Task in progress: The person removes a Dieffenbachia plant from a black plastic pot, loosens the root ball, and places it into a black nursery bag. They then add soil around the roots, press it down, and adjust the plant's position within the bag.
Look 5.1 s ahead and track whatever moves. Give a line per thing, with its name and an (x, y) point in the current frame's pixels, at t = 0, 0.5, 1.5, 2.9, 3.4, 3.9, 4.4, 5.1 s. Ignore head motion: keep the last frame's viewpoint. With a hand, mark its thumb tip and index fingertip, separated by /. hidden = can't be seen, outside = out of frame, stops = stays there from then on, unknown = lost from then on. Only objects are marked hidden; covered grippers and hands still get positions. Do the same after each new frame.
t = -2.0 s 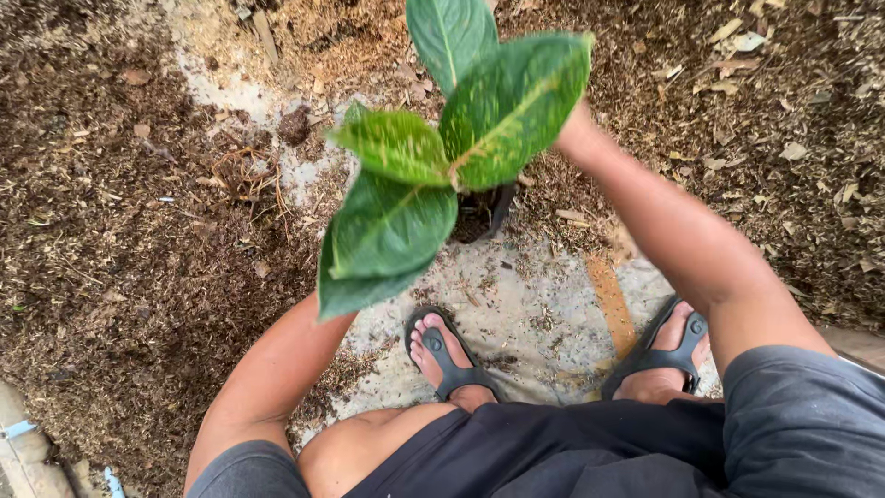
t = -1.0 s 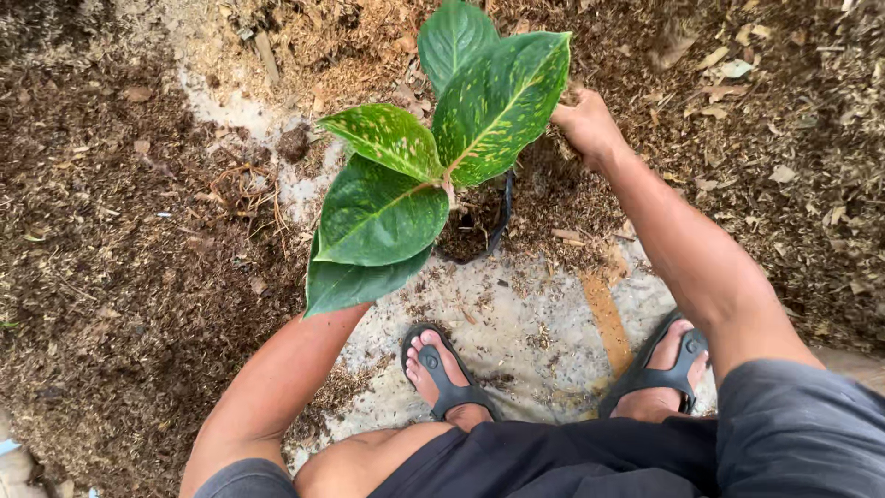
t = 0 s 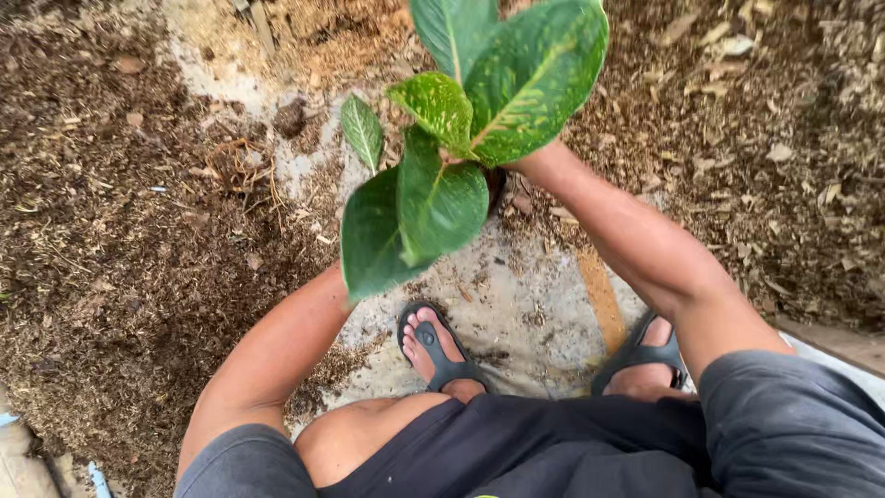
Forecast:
Dieffenbachia plant: (454, 138) (446, 137) (420, 105) (425, 125) (447, 145) (420, 159) (395, 125) (429, 135)
black nursery bag: (492, 191) (492, 191) (492, 191) (439, 193) (450, 208) (452, 207) (437, 202) (453, 208)
left hand: (435, 188)/(432, 162) (431, 173)/(428, 146) (433, 150)/(429, 137) (416, 188)/(395, 173) (449, 200)/(441, 184) (416, 209)/(389, 189) (402, 227)/(375, 182) (436, 215)/(409, 165)
right hand: (462, 137)/(462, 118) (631, 96)/(700, 71) (466, 162)/(472, 117) (484, 137)/(484, 127) (490, 158)/(484, 149) (489, 141)/(478, 131) (483, 166)/(465, 154) (522, 158)/(518, 127)

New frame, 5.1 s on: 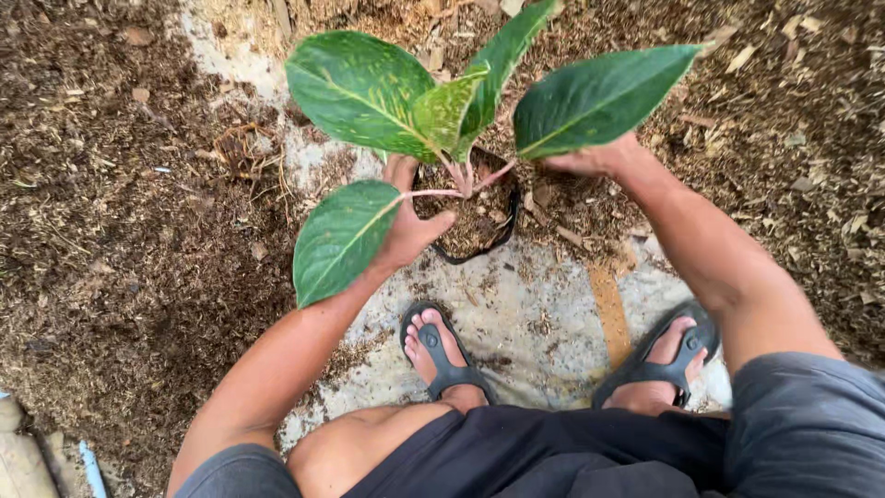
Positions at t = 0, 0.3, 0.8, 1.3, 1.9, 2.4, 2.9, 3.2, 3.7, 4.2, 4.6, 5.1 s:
Dieffenbachia plant: (445, 131) (439, 153) (391, 193) (440, 166) (397, 174) (300, 133) (391, 90) (467, 74) (490, 65) (463, 72) stops
black nursery bag: (467, 210) (469, 216) (469, 216) (469, 221) (466, 218) (399, 180) (464, 147) (493, 144) (487, 142) (492, 132) (482, 139) (482, 139)
left hand: (447, 214)/(423, 161) (467, 195)/(462, 189) (444, 208)/(437, 195) (431, 199)/(414, 181) (429, 224)/(413, 185) (345, 221)/(343, 173) (407, 187)/(408, 139) (442, 154)/(442, 113) (438, 148)/(418, 120) (493, 215)/(495, 192) (482, 202)/(499, 181) (505, 192)/(511, 184)
right hand: (537, 160)/(535, 127) (550, 193)/(539, 161) (484, 173)/(471, 138) (497, 185)/(502, 181) (531, 203)/(524, 193) (462, 156)/(473, 146) (535, 186)/(544, 166) (548, 127)/(546, 111) (593, 124)/(616, 82) (568, 202)/(549, 171) (539, 158)/(499, 155) (525, 162)/(518, 145)

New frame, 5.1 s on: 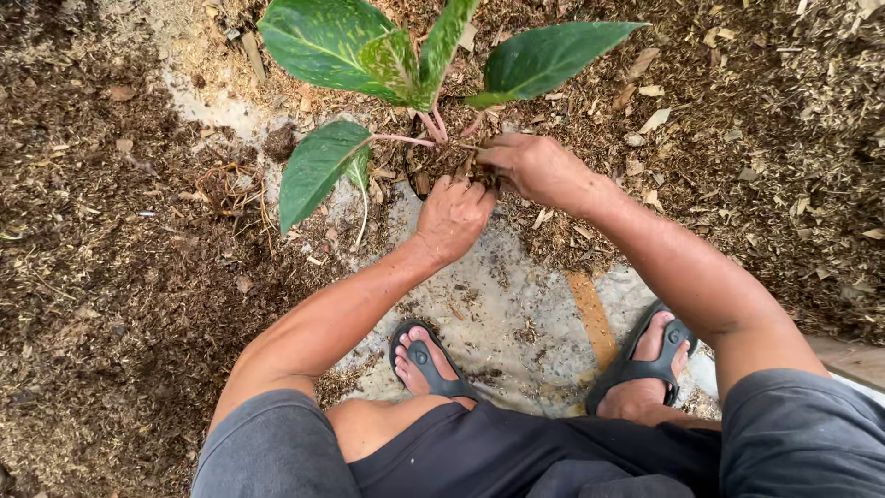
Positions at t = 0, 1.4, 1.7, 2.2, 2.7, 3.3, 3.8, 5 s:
Dieffenbachia plant: (426, 97) (426, 97) (452, 118) (440, 106) (428, 101) (433, 115) (433, 115) (440, 127)
black nursery bag: (449, 155) (449, 155) (462, 176) (456, 169) (453, 176) stops
left hand: (479, 208)/(484, 200) (437, 169)/(436, 148) (439, 170)/(446, 160) (416, 164)/(398, 159) (410, 184)/(402, 199) (423, 171)/(423, 135) (429, 164)/(434, 137) (404, 174)/(396, 181)
right hand: (494, 178)/(486, 163) (476, 158)/(468, 135) (488, 160)/(472, 138) (491, 137)/(498, 133) (520, 103)/(534, 74) (510, 141)/(509, 119) (473, 143)/(454, 126) (501, 168)/(501, 172)

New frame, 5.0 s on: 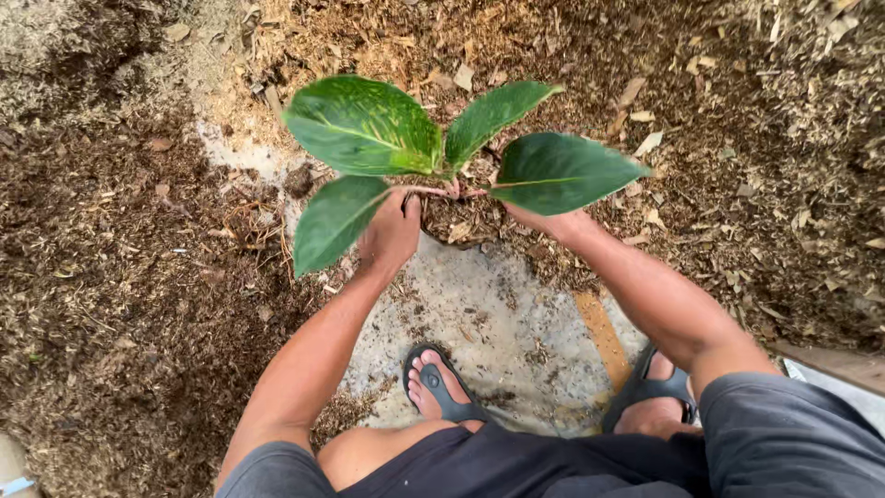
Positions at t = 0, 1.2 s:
left hand: (414, 204)/(407, 211) (411, 134)/(417, 124)
right hand: (506, 194)/(507, 198) (448, 149)/(435, 135)

